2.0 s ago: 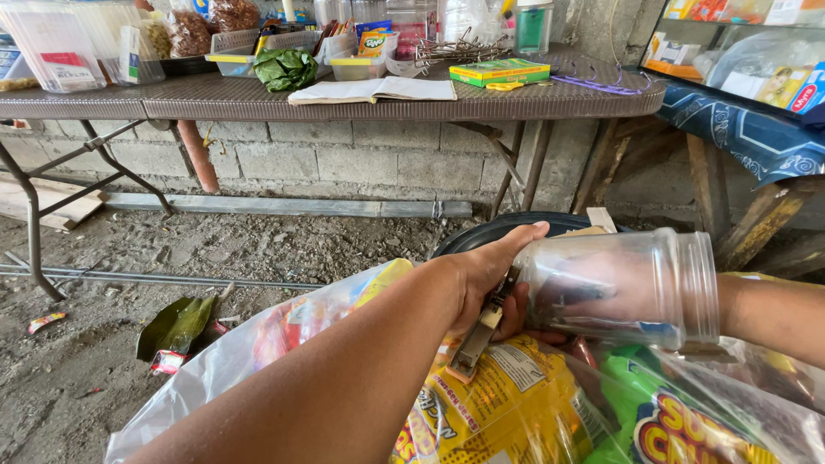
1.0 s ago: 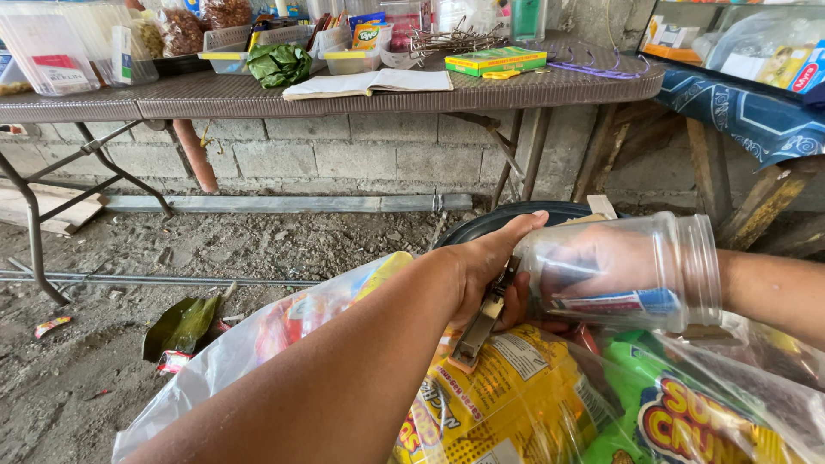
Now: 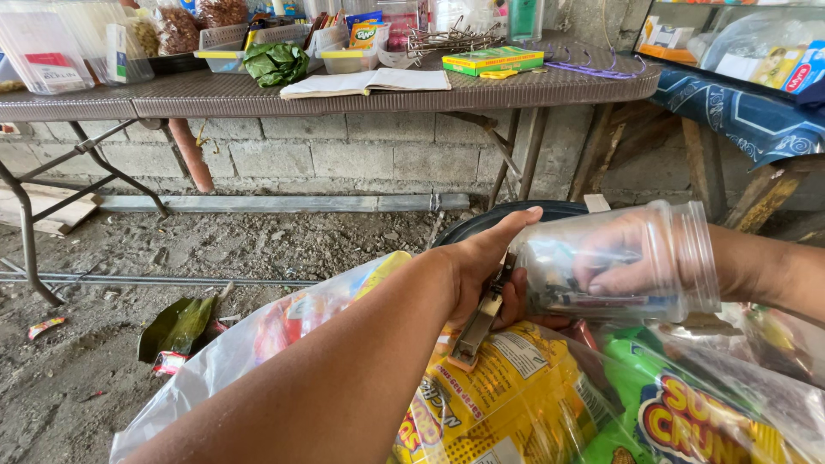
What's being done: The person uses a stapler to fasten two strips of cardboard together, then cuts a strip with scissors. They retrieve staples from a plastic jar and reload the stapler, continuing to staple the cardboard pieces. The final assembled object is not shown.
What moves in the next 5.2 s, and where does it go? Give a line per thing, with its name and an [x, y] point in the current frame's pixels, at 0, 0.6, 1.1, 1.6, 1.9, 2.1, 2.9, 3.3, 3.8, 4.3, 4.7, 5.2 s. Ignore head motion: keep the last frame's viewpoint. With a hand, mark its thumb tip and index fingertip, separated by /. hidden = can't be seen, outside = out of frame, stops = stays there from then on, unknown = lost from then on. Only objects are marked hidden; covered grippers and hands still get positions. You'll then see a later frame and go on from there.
clear plastic jar: [616, 264] [625, 268] [623, 264] [610, 229] [605, 229] [607, 226] [595, 226] [583, 195] [547, 245] [530, 238] stops
peach and metal stapler: [482, 317] [486, 319] [487, 319] [488, 315] [488, 312] [490, 312] [489, 314] [491, 289] [470, 263] [516, 291] [542, 322] [540, 339]
strip of staples: hidden hidden hidden hidden [791, 136] outside hidden hidden hidden [616, 230] [641, 255] [631, 277]
left hand: [539, 206]/[540, 268] [545, 204]/[540, 263] [539, 202]/[542, 265] [518, 198]/[560, 265] [515, 196]/[560, 262] [515, 196]/[559, 262] [501, 197]/[547, 265] [486, 180]/[540, 234] [460, 204]/[501, 208] [534, 185]/[546, 228] [587, 217]/[588, 250] [584, 224]/[589, 269]
right hand: [601, 292]/[596, 288] [632, 310]/[622, 294] [655, 296]/[642, 278] [698, 210]/[682, 196] [806, 134]/[808, 154] outside [751, 221]/[746, 226] [635, 192]/[636, 204] [572, 230]/[580, 229] [636, 201]/[575, 202] [662, 234]/[611, 234] [651, 249]/[608, 267]

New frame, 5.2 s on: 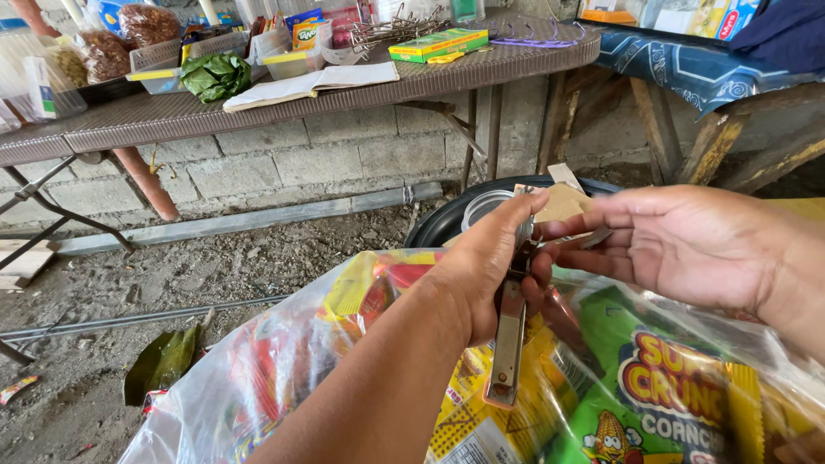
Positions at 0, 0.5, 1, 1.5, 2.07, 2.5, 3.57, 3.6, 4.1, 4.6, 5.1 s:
peach and metal stapler: [512, 309] [513, 308] [519, 314] [521, 318] [523, 322] [523, 321] [518, 317] [518, 317] [517, 318] [517, 318] [542, 283]
strip of staples: [590, 237] [582, 232] [540, 235] [532, 238] [532, 228] [531, 227] [542, 222] [542, 222] [527, 228] [524, 243] [515, 234]
left hand: [537, 191]/[548, 234] [496, 194]/[557, 238] [503, 201]/[548, 254] [508, 205]/[547, 259] [510, 206]/[559, 257] [510, 205]/[559, 258] [508, 215]/[558, 255] [508, 215]/[559, 255] [508, 215]/[557, 257] [506, 219]/[555, 256] [489, 220]/[539, 232]
right hand: [605, 208]/[568, 231] [593, 222]/[574, 225] [555, 230]/[548, 227] [542, 237]/[533, 239] [544, 242]/[538, 241] [533, 242]/[533, 249] [559, 205]/[545, 209] [555, 205]/[544, 208] [536, 222]/[528, 221] [528, 234]/[525, 235] [534, 209]/[515, 209]

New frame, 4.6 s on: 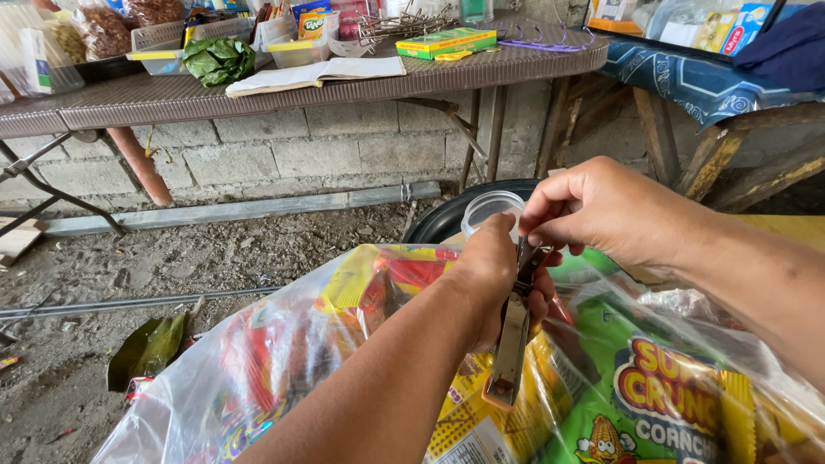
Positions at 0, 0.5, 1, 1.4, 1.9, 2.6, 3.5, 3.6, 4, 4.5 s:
peach and metal stapler: [514, 317] [540, 283] [549, 270] [544, 279] [531, 279] [528, 294] [520, 301] stops
strip of staples: [525, 242] [517, 232] [523, 224] [514, 230] [509, 237] [514, 245] stops
left hand: [508, 217]/[555, 257] [490, 218]/[540, 232] [507, 231]/[539, 215] [516, 229]/[524, 221] [509, 234]/[520, 225] [514, 239]/[528, 238] [517, 242]/[534, 241] [518, 240]/[536, 238] [516, 239]/[534, 237] [521, 234]/[533, 242]
right hand: [529, 233]/[526, 234] [538, 209]/[519, 208] [533, 206]/[526, 198] [513, 206]/[517, 210] [508, 219]/[509, 224] [518, 220]/[519, 219] [514, 227]/[519, 226] [512, 226]/[517, 224] [508, 223]/[513, 222] [516, 228]/[524, 223]

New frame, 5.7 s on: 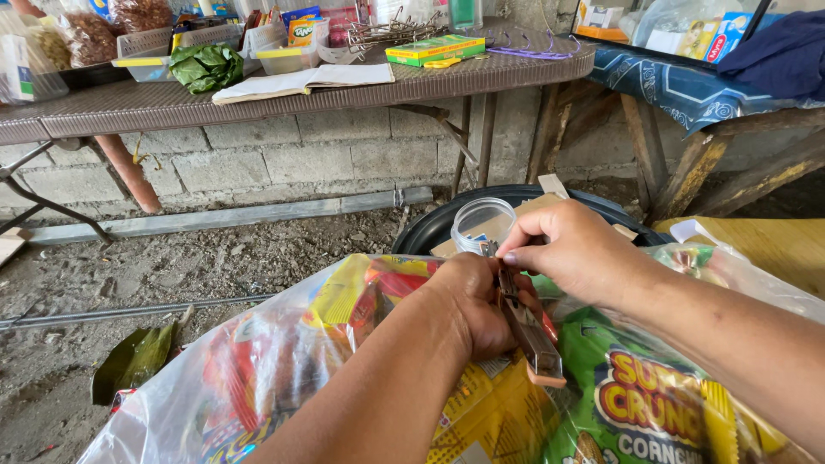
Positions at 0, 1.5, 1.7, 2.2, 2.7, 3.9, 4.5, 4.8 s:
strip of staples: [503, 269] [496, 271] [495, 267] [497, 268] [504, 258] [500, 241] [519, 250] [509, 258]
right hand: [507, 258]/[508, 260] [496, 254]/[495, 262] [500, 254]/[496, 257] [516, 263]/[513, 261] [506, 247]/[501, 245] [507, 236]/[500, 224] [535, 247]/[531, 242] [522, 248]/[524, 242]

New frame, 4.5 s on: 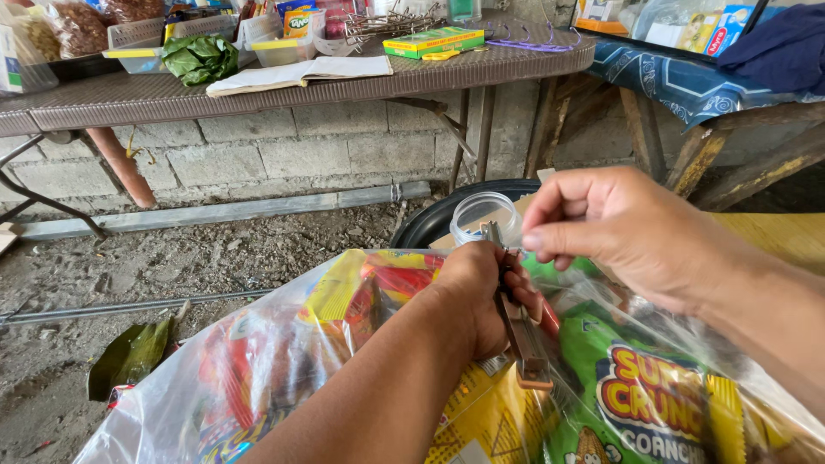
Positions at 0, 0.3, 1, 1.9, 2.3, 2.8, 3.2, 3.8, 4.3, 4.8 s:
peach and metal stapler: [518, 317] [521, 317] [522, 321] [506, 321] [553, 221] [560, 221] [546, 206] [486, 267] [493, 255] [493, 259]
strip of staples: [518, 245] [508, 253] [495, 250] hidden hidden hidden hidden hidden hidden hidden
left hand: [507, 260]/[508, 263] [510, 255]/[509, 262] [503, 253]/[523, 258] [542, 233]/[520, 250] [557, 248]/[523, 228] [550, 256]/[524, 224] [547, 246]/[505, 210] [521, 198]/[508, 210] [495, 163]/[514, 191] [496, 170]/[522, 195]
right hand: [534, 242]/[531, 237] [521, 243]/[523, 236] [492, 242]/[496, 240] [556, 211]/[523, 220] [539, 230]/[513, 226] [535, 226]/[508, 216] [553, 217]/[524, 208] [551, 175]/[521, 189] [527, 164]/[516, 158] [524, 172]/[513, 167]

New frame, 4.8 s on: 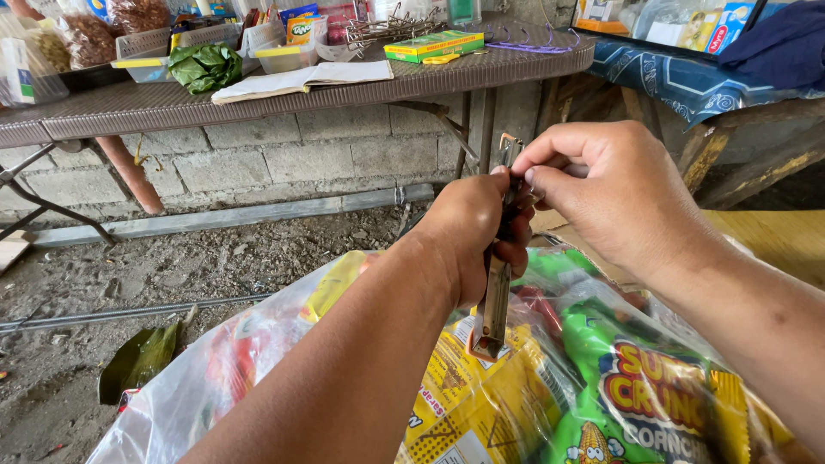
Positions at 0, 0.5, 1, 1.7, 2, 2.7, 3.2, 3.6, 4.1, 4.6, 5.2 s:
peach and metal stapler: [499, 258] [521, 177] [508, 237] [473, 251] [473, 253] [479, 283] [475, 293] [486, 292] [492, 287] [493, 292] [508, 301]
left hand: [501, 171]/[527, 195] [514, 183]/[508, 209] [556, 239]/[542, 199] [485, 187]/[494, 193] [467, 188]/[489, 192] [479, 229]/[485, 226] [493, 229]/[497, 232] [493, 232]/[505, 240] [503, 219]/[511, 235] [490, 229]/[506, 236] [491, 232]/[528, 238]
right hand: [529, 172]/[518, 167] [556, 192]/[515, 197] [537, 217]/[503, 205] [502, 183]/[498, 190] [502, 164]/[502, 173] [479, 209]/[479, 211] [481, 233]/[492, 227] [498, 228]/[508, 221] [510, 213]/[511, 207] [502, 219]/[497, 217] [502, 232]/[501, 215]

